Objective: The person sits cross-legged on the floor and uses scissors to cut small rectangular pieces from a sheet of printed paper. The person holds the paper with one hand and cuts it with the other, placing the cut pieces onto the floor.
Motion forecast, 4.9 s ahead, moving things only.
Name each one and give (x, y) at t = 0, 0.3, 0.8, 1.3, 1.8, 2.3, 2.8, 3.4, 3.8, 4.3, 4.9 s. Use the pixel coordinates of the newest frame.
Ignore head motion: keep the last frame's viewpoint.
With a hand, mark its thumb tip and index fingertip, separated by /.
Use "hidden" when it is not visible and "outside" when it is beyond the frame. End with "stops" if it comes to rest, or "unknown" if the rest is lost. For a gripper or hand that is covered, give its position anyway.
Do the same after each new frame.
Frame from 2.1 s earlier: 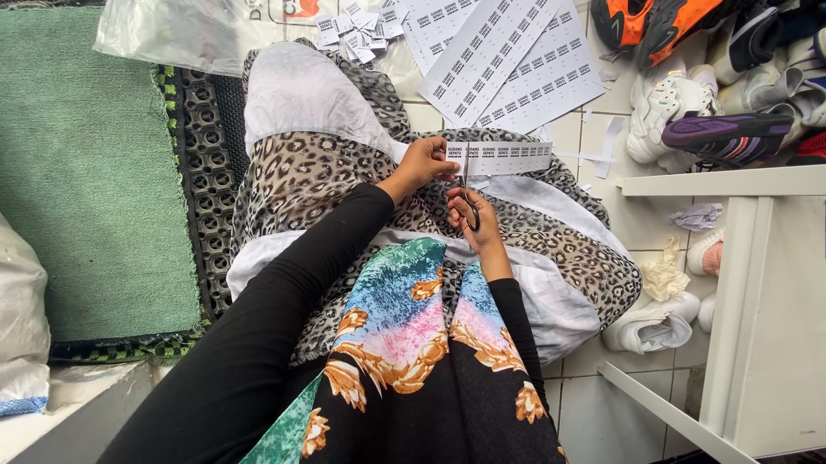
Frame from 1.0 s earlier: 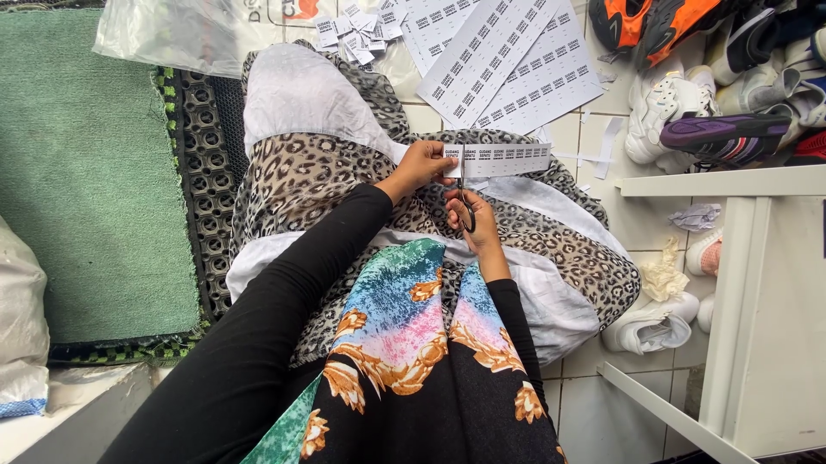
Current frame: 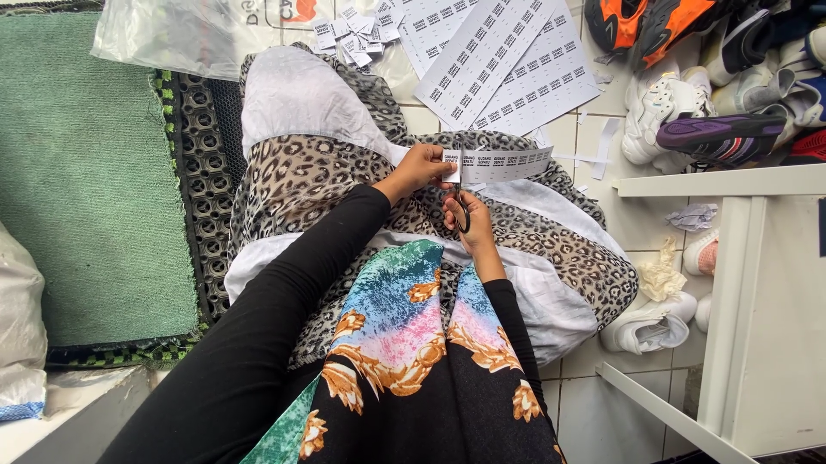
black-handled scissors: (461, 198) (462, 198) (462, 198) (469, 192) (483, 192) (485, 198) (465, 214) (464, 205) stops
printed paper label strip: (502, 165) (503, 169) (503, 176) (490, 181) (496, 185) (501, 186) (495, 158) (490, 161) stops
small paper label: (450, 165) (452, 167) (453, 173) (368, 38) hidden hidden hidden hidden hidden hidden hidden
left hand: (453, 166)/(452, 163) (456, 171)/(456, 167) (456, 175)/(453, 173) (384, 39)/(362, 38) (437, 167)/(460, 157) (454, 169)/(453, 169) (456, 149)/(449, 149) (456, 170)/(447, 161) stops
right hand: (446, 197)/(446, 197) (446, 195)/(445, 191) (447, 194)/(447, 194) (453, 195)/(451, 194) (465, 193)/(465, 190) (465, 198)/(468, 193) (449, 223)/(449, 216) (451, 207)/(447, 208) (451, 205)/(446, 204) stops

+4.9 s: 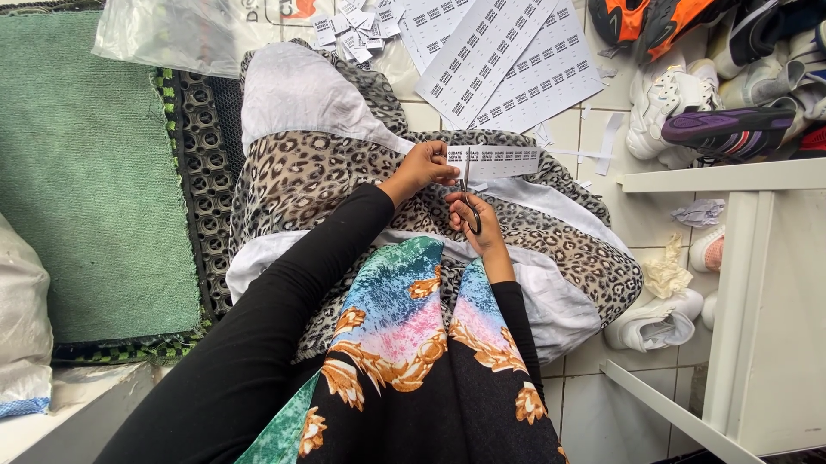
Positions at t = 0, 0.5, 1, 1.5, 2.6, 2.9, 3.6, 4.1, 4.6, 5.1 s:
black-handled scissors: (467, 197) (467, 196) (466, 197) (464, 198) (464, 197) (464, 197) (471, 192) (473, 193) (504, 195) (498, 199)
printed paper label strip: (493, 160) (492, 160) (493, 158) (496, 161) (503, 165) (504, 165) (517, 186) (517, 186) (524, 184) (526, 186)
small paper label: hidden hidden hidden hidden (456, 167) (455, 167) (452, 162) (362, 13) hidden hidden
left hand: (457, 171)/(452, 160) (457, 171)/(452, 160) (457, 169)/(452, 160) (458, 167)/(458, 160) (461, 172)/(460, 167) (461, 171)/(460, 167) (459, 165)/(458, 161) (374, 38)/(347, 36) (459, 192)/(483, 158) (489, 181)/(488, 170)
right hand: (454, 200)/(449, 196) (455, 201)/(450, 197) (452, 200)/(451, 199) (451, 201)/(449, 199) (449, 196)/(448, 194) (448, 196)/(449, 195) (454, 191)/(454, 191) (458, 195)/(457, 195) (493, 184)/(493, 186) (482, 190)/(481, 192)

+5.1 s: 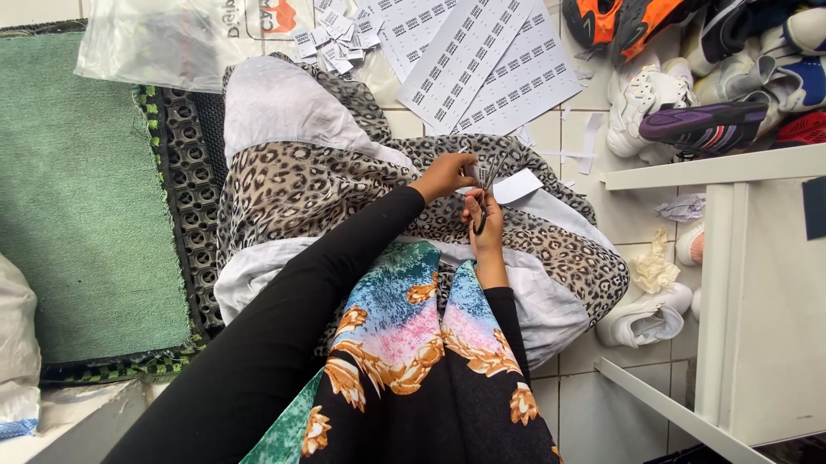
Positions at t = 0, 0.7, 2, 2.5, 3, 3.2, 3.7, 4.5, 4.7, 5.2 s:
black-handled scissors: (484, 201) (456, 207) (493, 199) (490, 195) stops
printed paper label strip: (512, 187) (468, 150) (475, 161) stops
left hand: (476, 183)/(474, 173) (431, 147)/(437, 142) (430, 158)/(437, 142) stops
right hand: (468, 193)/(467, 195) (437, 214)/(440, 205) (474, 191)/(480, 184) (468, 192)/(474, 182) (468, 192)/(475, 181) (466, 192)/(473, 183) stops

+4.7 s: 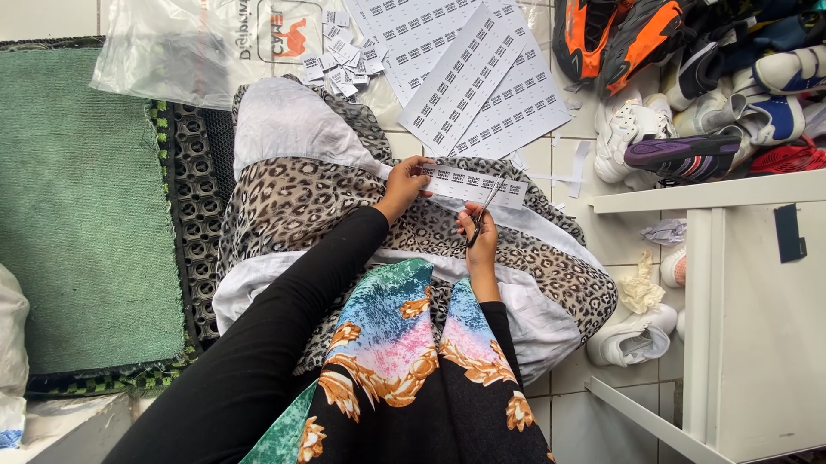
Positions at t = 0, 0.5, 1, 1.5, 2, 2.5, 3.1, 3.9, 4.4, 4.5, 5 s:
black-handled scissors: (481, 214) (482, 213) (482, 213) (481, 213) (463, 219) (448, 224) (450, 215) stops
printed paper label strip: (475, 186) (474, 186) (474, 186) (475, 186) (475, 180) (466, 161) (476, 181) stops
left hand: (428, 178)/(435, 162) (428, 178)/(435, 162) (429, 178)/(435, 162) (429, 178)/(435, 163) (430, 176)/(434, 159) (426, 165)/(427, 152) (437, 173)/(438, 177) (446, 189)/(440, 180) stops
right hand: (461, 212)/(467, 205) (461, 212)/(466, 206) (460, 212)/(466, 206) (460, 212)/(465, 206) (443, 219)/(449, 212) (432, 228)/(434, 226) (433, 215)/(433, 216) (440, 213)/(435, 211) stops

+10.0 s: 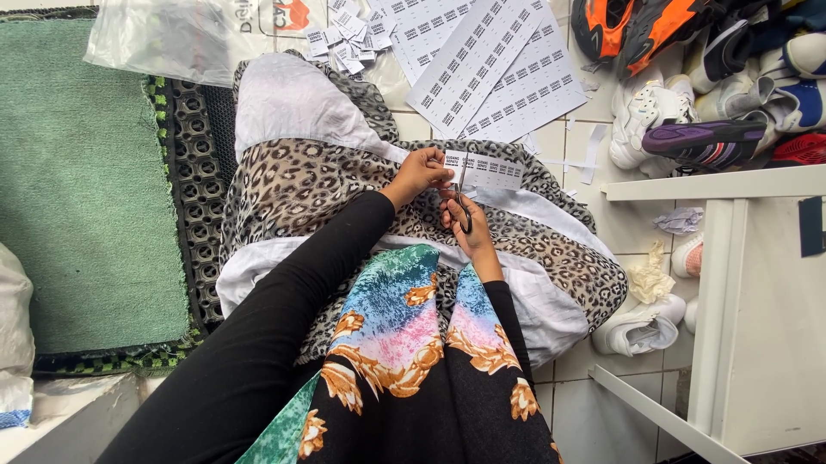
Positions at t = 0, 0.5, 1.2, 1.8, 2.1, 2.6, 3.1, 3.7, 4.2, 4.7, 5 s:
printed paper label strip: (484, 170) (484, 170) (484, 168) (489, 167) (491, 172) (493, 175) (493, 180) (502, 202) stops
small paper label: hidden hidden hidden hidden (451, 167) (453, 172) (452, 174) (451, 172) (443, 158) (415, 97) hidden
left hand: (454, 173)/(448, 165) (454, 173)/(448, 165) (452, 173)/(447, 165) (453, 167)/(448, 169) (454, 169)/(447, 172) (454, 173)/(448, 176) (455, 178)/(449, 181) (456, 174)/(453, 176) (440, 157)/(437, 166) (403, 87)/(411, 96) (398, 94)/(379, 65)

